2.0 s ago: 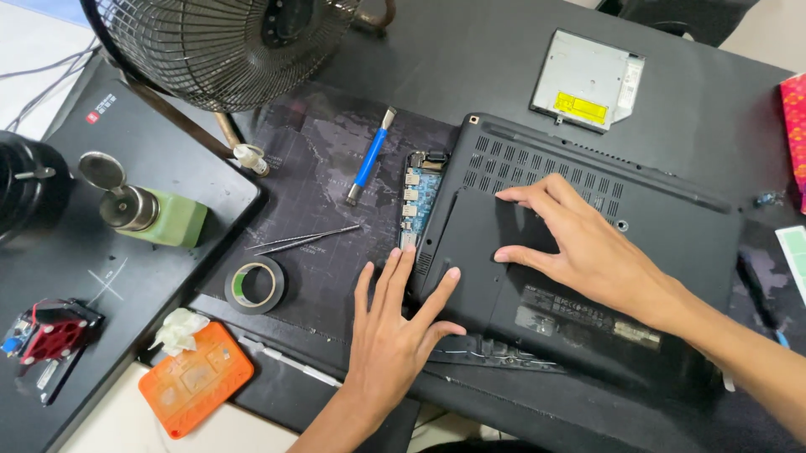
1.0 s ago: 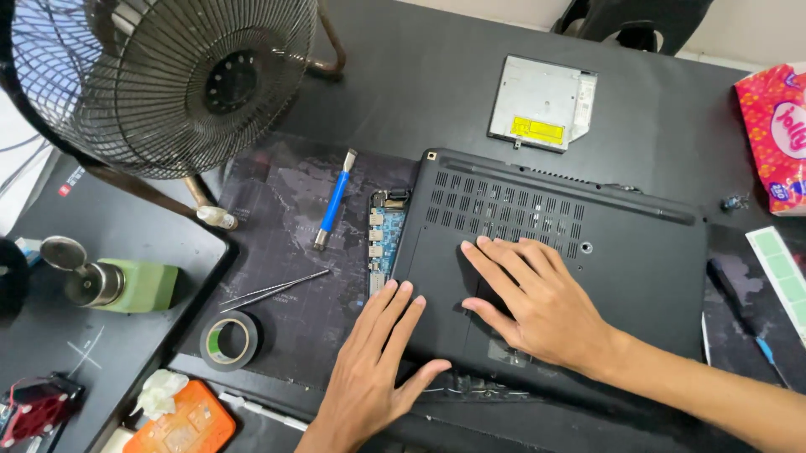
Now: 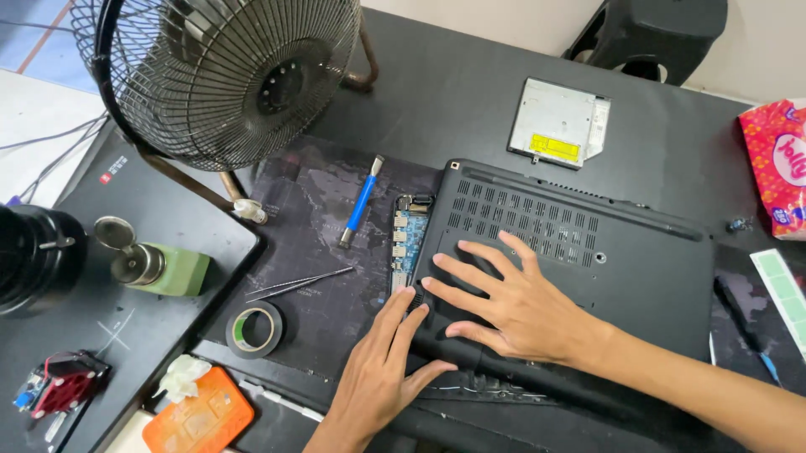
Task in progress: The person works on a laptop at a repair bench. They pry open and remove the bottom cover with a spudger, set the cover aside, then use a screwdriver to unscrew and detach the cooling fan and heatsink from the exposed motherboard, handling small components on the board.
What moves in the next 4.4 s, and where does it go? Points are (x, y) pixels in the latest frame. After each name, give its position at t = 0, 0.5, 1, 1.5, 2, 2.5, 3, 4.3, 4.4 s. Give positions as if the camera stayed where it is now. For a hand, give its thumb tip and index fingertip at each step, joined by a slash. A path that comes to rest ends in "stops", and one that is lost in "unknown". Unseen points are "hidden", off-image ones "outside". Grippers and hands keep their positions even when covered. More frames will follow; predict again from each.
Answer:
black laptop bottom cover: (567, 292) (567, 292) (567, 292) (567, 292) (567, 292) (567, 292) (567, 292) (571, 300) (579, 305)
left hand: (449, 366)/(420, 309) (444, 365)/(420, 306) (446, 364)/(421, 304) (446, 364)/(423, 307) (445, 364)/(422, 309) (445, 363)/(421, 308) (444, 363)/(421, 307) (452, 360)/(427, 324) (458, 369)/(432, 334)
right hand: (451, 335)/(431, 284) (452, 334)/(432, 283) (514, 371)/(497, 308) (512, 352)/(513, 290) (495, 322)/(508, 252) (513, 332)/(509, 268) (511, 342)/(509, 283) (513, 392)/(497, 353) (525, 398)/(502, 357)

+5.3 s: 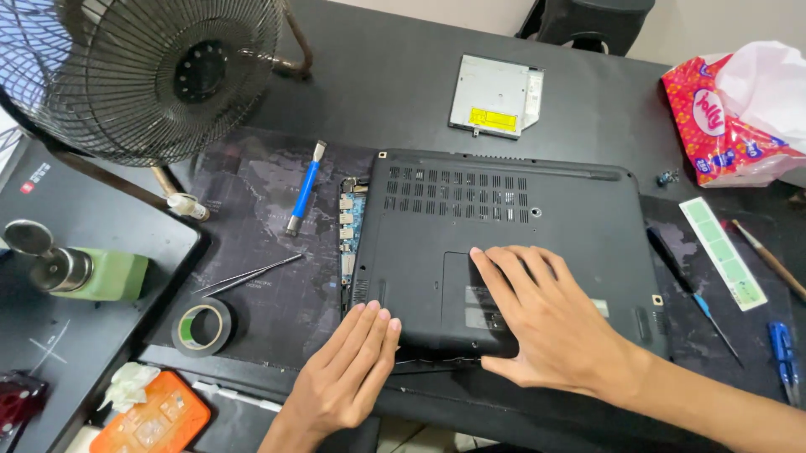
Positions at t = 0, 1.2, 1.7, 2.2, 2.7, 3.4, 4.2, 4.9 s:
black laptop bottom cover: (506, 257) (507, 249) (508, 251) (505, 252) (556, 213) (529, 233) (414, 296) (411, 278)
silver optical drive: (495, 97) (495, 97) (495, 97) (495, 97) (495, 97) (495, 97) (490, 110) (674, 190)
left hand: (383, 345)/(391, 321) (453, 275)/(461, 238) (473, 275)/(489, 226) (468, 282)/(492, 241) (359, 197)/(387, 165) (337, 216)/(364, 195) (258, 303)/(285, 296) (260, 272)/(288, 273)
right hand: (487, 363)/(476, 249) (482, 358)/(484, 246) (484, 360)/(507, 252) (485, 362)/(514, 259) (583, 267)/(559, 219) (593, 90)/(568, 46) (487, 146)/(503, 63) (690, 189)/(723, 162)

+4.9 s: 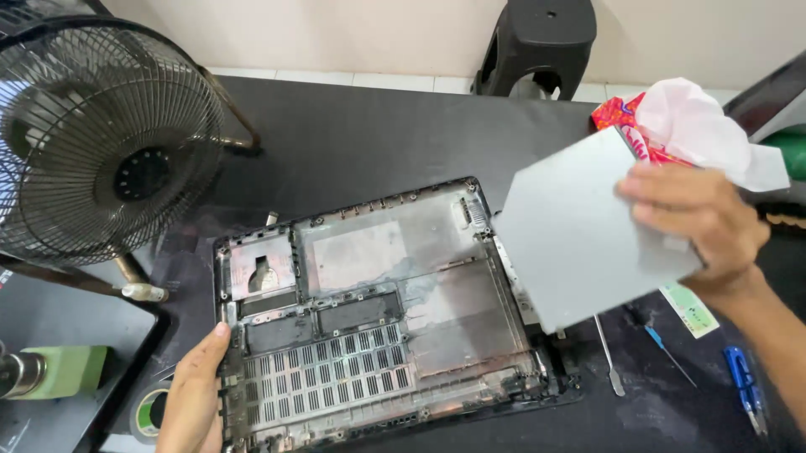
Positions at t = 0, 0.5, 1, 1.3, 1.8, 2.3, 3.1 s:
black laptop bottom cover: (374, 321) (385, 306) (397, 300) (403, 288) (428, 274) (425, 174) (408, 142)
silver optical drive: (594, 229) (571, 279) (519, 279) (518, 265) (522, 260) (511, 172) (477, 145)
left hand: (221, 329)/(252, 326) (235, 312)/(266, 312) (248, 302)/(280, 299) (261, 293)/(290, 292) (275, 286)/(307, 281) (286, 169)/(314, 168) (292, 137)/(292, 114)
right hand: (612, 224)/(633, 201) (601, 287)/(610, 269) (572, 282)/(556, 255) (578, 260)/(565, 230) (573, 262)/(570, 226) (569, 168)/(557, 147) (521, 149)/(522, 128)

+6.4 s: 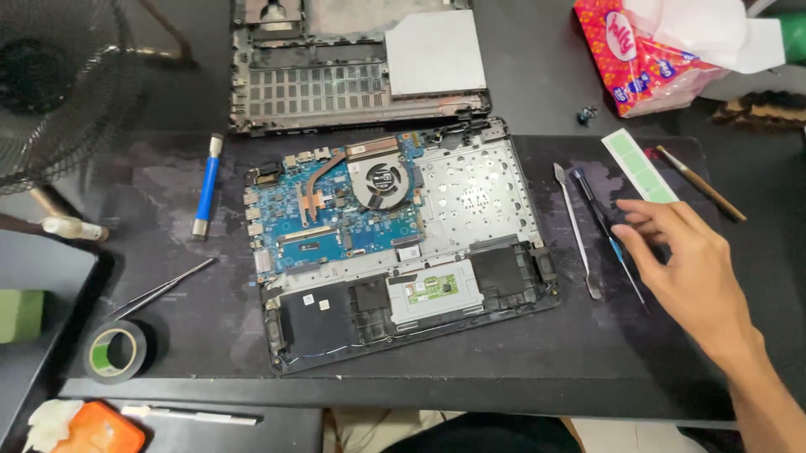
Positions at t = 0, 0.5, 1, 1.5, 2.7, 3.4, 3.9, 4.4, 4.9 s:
black and blue screwdriver: (608, 233) (623, 210) (407, 170) (326, 179) (458, 218) (453, 164) (373, 174) (355, 181) (358, 166)
left hand: outside (459, 389)/(430, 398) (203, 284)/(208, 273) (228, 283)/(234, 263) (244, 277)/(252, 262) (246, 277)/(254, 263) (246, 276)/(254, 262) (303, 224)/(309, 191) (361, 202)/(344, 177)
right hand: (622, 229)/(627, 200) (592, 211)/(596, 179) (387, 179)/(415, 113) (302, 184)/(309, 122) (448, 219)/(485, 177) (451, 162)/(503, 113) (369, 177)/(383, 130) (332, 197)/(344, 155) (337, 179)/(347, 143)

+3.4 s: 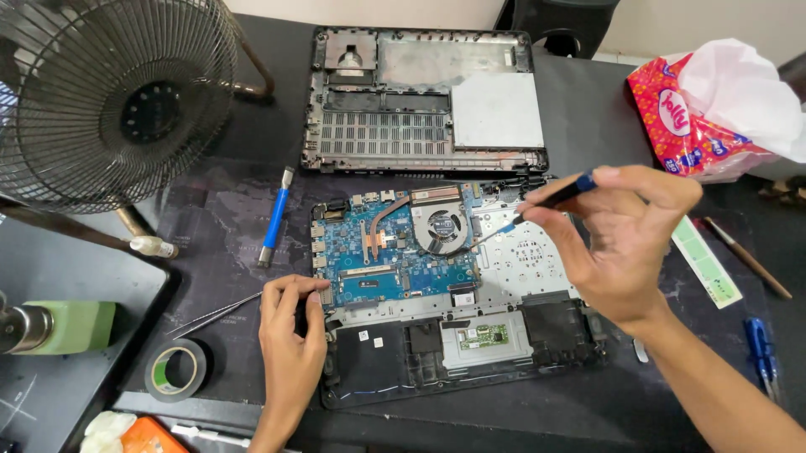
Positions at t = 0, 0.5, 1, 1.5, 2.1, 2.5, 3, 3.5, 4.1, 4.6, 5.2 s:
black and blue screwdriver: (529, 214) (450, 217) (435, 223) (441, 204) (438, 217) (432, 215) (431, 204) (653, 234) (695, 286) (702, 281) (662, 265)
left hand: (314, 298)/(323, 285) (314, 297)/(323, 284) (390, 258)/(399, 227) (445, 242)/(429, 216) (428, 243)/(430, 227) (425, 246)/(426, 236) (411, 254)/(408, 246) (452, 254)/(440, 246) (654, 183)/(659, 177) (642, 179)/(676, 169) (475, 207)/(488, 195)
right hand: (540, 215)/(609, 180) (460, 221)/(491, 183) (426, 236)/(456, 203) (440, 223)/(459, 192) (443, 235)/(464, 197) (442, 230)/(464, 190) (445, 209)/(462, 165) (652, 199)/(663, 166) (685, 241)/(686, 218) (688, 240)/(689, 217) (677, 230)/(704, 194)

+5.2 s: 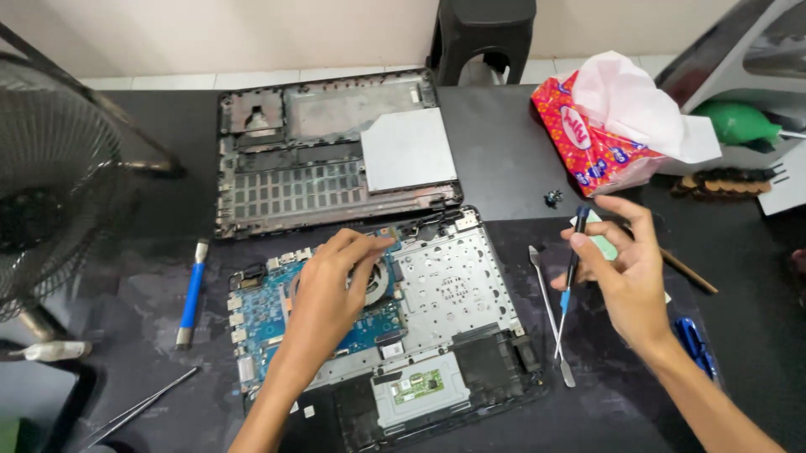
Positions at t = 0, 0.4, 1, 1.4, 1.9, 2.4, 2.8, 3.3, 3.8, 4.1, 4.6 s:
black and blue screwdriver: (569, 279) (413, 207) (373, 205) (369, 214) (366, 214) (363, 213) (367, 219) (357, 223) (362, 222) (360, 223) (367, 209)
left hand: (377, 254)/(389, 240) (360, 256)/(368, 240) (362, 245)/(370, 232) (362, 246)/(373, 235) (365, 248)/(372, 239) stops
right hand: (576, 243)/(594, 204) (431, 178)/(459, 133) (387, 184)/(405, 147) (382, 201)/(404, 162) (376, 213)/(391, 178) (387, 198)/(396, 174) (383, 200)/(404, 171) (371, 223)/(383, 186) (377, 220)/(383, 188) (377, 227)/(382, 188) (383, 202)/(392, 155)

